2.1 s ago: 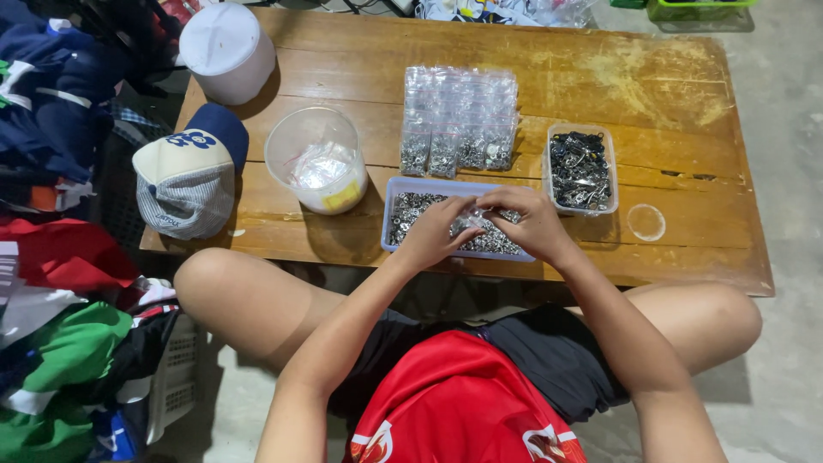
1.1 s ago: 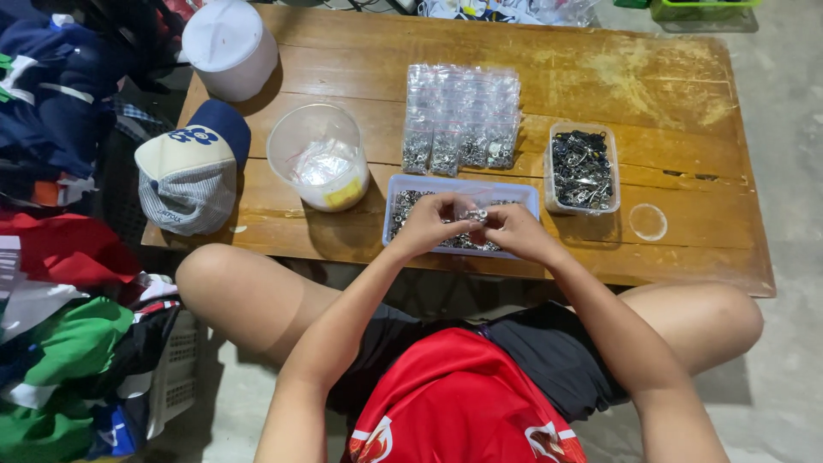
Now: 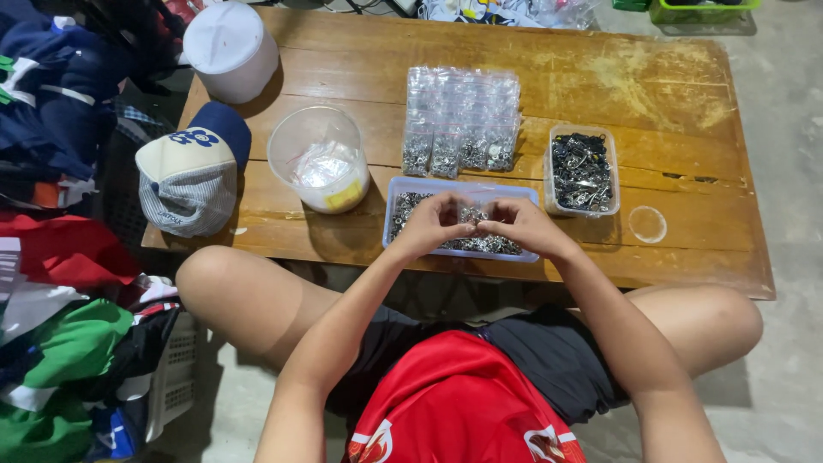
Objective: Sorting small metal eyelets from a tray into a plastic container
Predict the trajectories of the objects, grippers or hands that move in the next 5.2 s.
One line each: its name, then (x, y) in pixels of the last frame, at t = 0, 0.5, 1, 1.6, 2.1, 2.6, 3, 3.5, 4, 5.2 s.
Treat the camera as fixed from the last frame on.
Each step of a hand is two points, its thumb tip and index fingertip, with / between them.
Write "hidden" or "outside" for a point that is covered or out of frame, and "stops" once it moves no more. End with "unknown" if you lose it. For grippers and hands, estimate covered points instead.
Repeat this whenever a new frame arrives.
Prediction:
small clear zip bag of eyelets: (471, 212) (518, 160) (477, 148) stops
small clear zip bag: hidden hidden hidden hidden hidden hidden hidden hidden (314, 150) (454, 211)
left hand: (475, 230)/(474, 203) (462, 228)/(458, 206) (464, 236)/(458, 217) (461, 235)/(457, 216) (461, 234)/(457, 216) (464, 233)/(463, 217) (358, 151)/(358, 136) (334, 173)/(322, 150) (322, 156)/(323, 132) (467, 222)/(462, 192)
right hand: (480, 225)/(480, 221) (513, 178)/(520, 174) (486, 164)/(486, 159) (476, 161)/(482, 156) (475, 160)/(490, 151) (476, 158)/(485, 155) (471, 161)/(477, 163) (470, 160)/(477, 164) (474, 157)/(478, 160) (462, 227)/(458, 220)

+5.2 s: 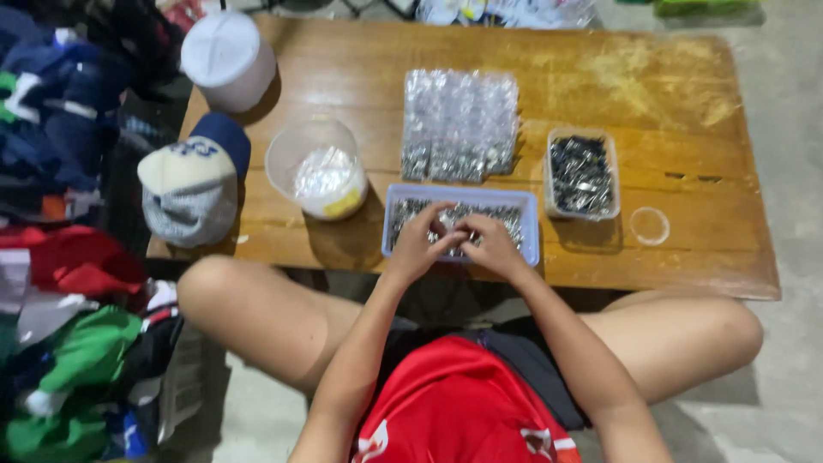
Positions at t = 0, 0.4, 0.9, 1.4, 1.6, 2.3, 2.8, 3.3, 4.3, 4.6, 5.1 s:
small clear zip bag: (449, 224) (455, 227) (453, 226) (454, 228) (453, 230) (470, 223) (467, 227) (465, 227) (451, 224) (445, 225) (455, 207)
left hand: (462, 235)/(456, 205) (462, 249)/(460, 208) (462, 241)/(461, 208) (462, 241)/(461, 207) (458, 238)/(460, 212) (463, 237)/(467, 230) (460, 257)/(467, 221) (460, 244)/(462, 230) (460, 233)/(451, 210) (454, 231)/(447, 205) (463, 235)/(439, 188)
right hand: (458, 238)/(454, 231) (465, 229)/(460, 228) (461, 228)/(458, 230) (460, 229)/(458, 234) (459, 232)/(455, 231) (472, 218)/(473, 207) (469, 232)/(466, 206) (466, 230)/(459, 203) (469, 216)/(470, 196) (454, 230)/(451, 225) (483, 206)/(478, 211)

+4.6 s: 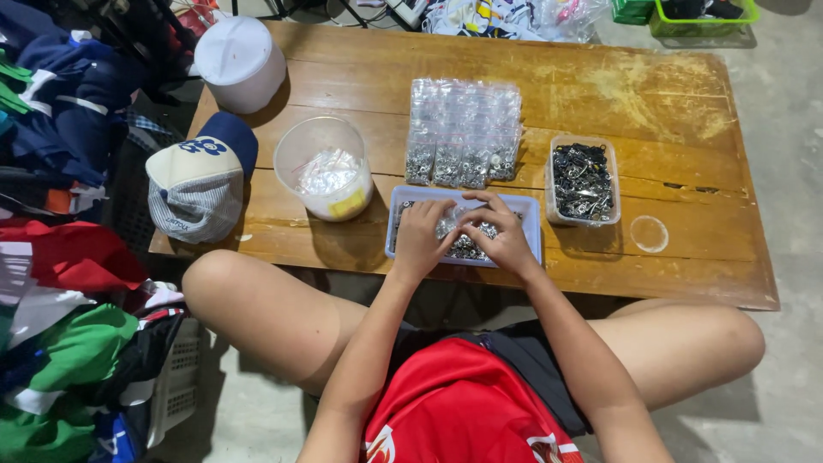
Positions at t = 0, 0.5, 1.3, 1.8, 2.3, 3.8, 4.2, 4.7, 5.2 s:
small clear zip bag: (453, 223) (463, 205) (425, 204) (398, 192) (399, 194) (472, 214) (478, 219) stops
left hand: (461, 229)/(454, 203) (471, 232)/(448, 184) (447, 208)/(431, 185) (398, 190)/(403, 179) (400, 189)/(404, 178) (486, 224)/(478, 189) (492, 232)/(484, 195) stops
right hand: (461, 226)/(459, 221) (491, 205)/(486, 209) (458, 230)/(453, 226) (433, 244)/(424, 223) (439, 241)/(433, 232) (520, 171)/(511, 178) (511, 175)/(492, 184) (513, 179)/(486, 189) (516, 185)/(469, 180)

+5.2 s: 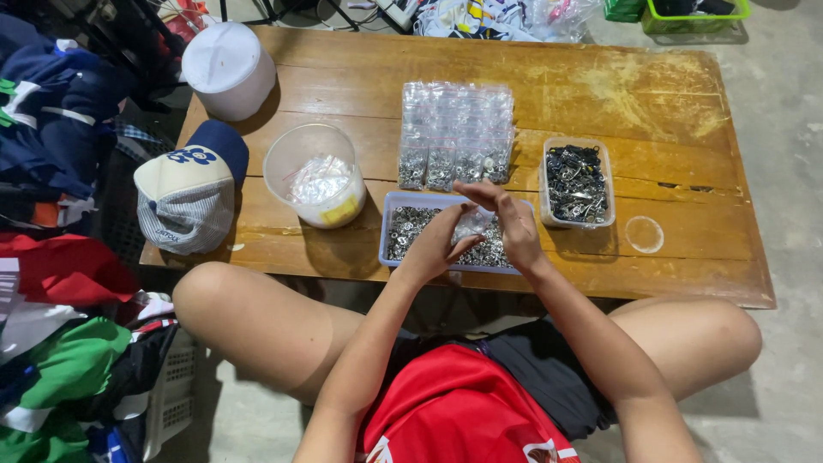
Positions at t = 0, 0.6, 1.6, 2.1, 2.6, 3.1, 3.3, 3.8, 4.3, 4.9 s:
small clear zip bag: (473, 224) (406, 213) (388, 201) (370, 203) (387, 206) (396, 199) (409, 203) (438, 221) (439, 227) (442, 229)
handful of metal eyelets: hidden hidden hidden hidden hidden (473, 234) (487, 221) stops
left hand: (482, 236)/(477, 203) (392, 195)/(396, 201) (399, 210)/(378, 167) (353, 196)/(355, 164) (379, 192)/(380, 169) (406, 198)/(395, 172) (427, 207)/(411, 173) (456, 230)/(450, 192) (455, 233)/(453, 199) (456, 239)/(455, 202)
right hand: (509, 192)/(462, 186) (452, 252)/(450, 260) (421, 231)/(413, 229) (420, 251)/(411, 233) (405, 257)/(418, 263) (463, 251)/(462, 244) (476, 230)/(470, 224) (484, 221)/(474, 206) (486, 229)/(472, 218) (476, 233)/(471, 221)

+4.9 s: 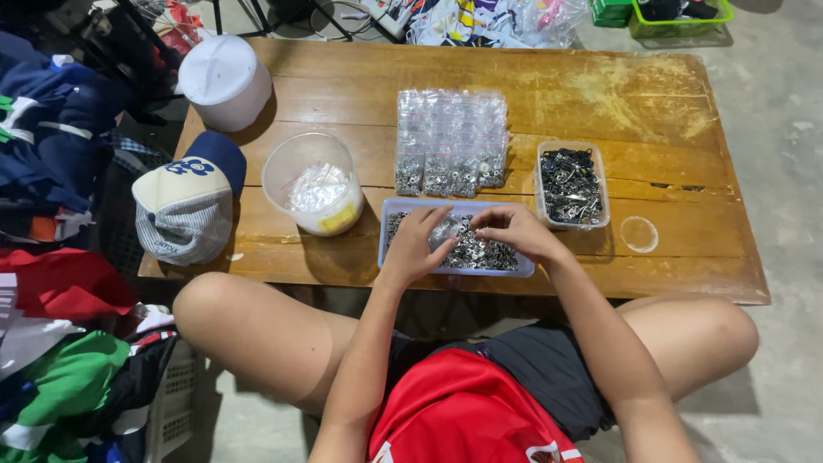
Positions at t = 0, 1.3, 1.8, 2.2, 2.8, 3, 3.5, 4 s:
small clear zip bag: (441, 233) (459, 240) (461, 238) (460, 238) (460, 239) (459, 240) (439, 227) (432, 228)
handful of metal eyelets: (484, 226) (495, 205) (469, 215) (468, 215) hidden hidden hidden hidden
left hand: (455, 242)/(454, 206) (478, 249)/(471, 215) (472, 251)/(463, 224) (472, 249)/(461, 231) (470, 249)/(464, 218) (472, 248)/(464, 220) (463, 233)/(445, 219) (457, 229)/(433, 209)
right hand: (475, 236)/(469, 224) (507, 184)/(487, 199) (486, 212)/(451, 213) (491, 212)/(456, 213) (499, 206)/(463, 206) (501, 209)/(464, 206) (470, 225)/(463, 202) (441, 248)/(439, 234)

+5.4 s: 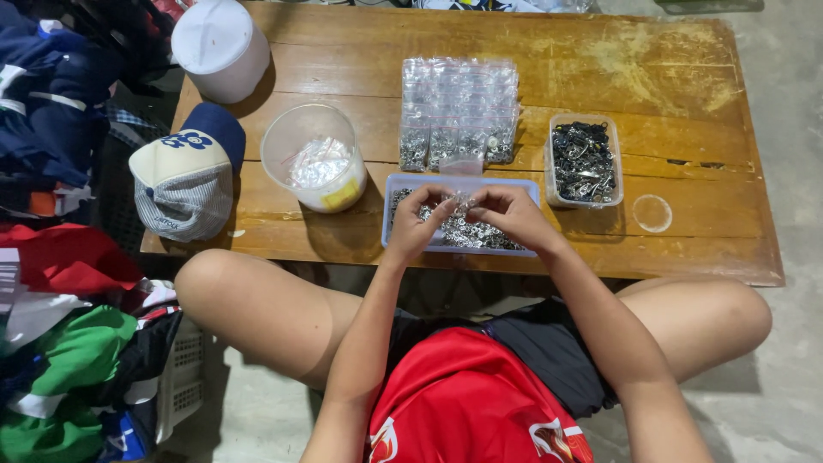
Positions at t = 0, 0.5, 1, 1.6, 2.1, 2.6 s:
small clear zip bag: (457, 206) (451, 217) (409, 205) (397, 193) (395, 182) (388, 178)
left hand: (455, 202)/(455, 194) (422, 201)/(462, 189) (388, 190)/(416, 171) (380, 174)/(403, 159) (389, 174)/(399, 154) (401, 179)/(389, 155)
right hand: (468, 213)/(464, 206) (460, 236)/(457, 237) (476, 211)/(468, 205) (464, 239)/(437, 232) (466, 218)/(451, 210) (428, 227)/(431, 221)

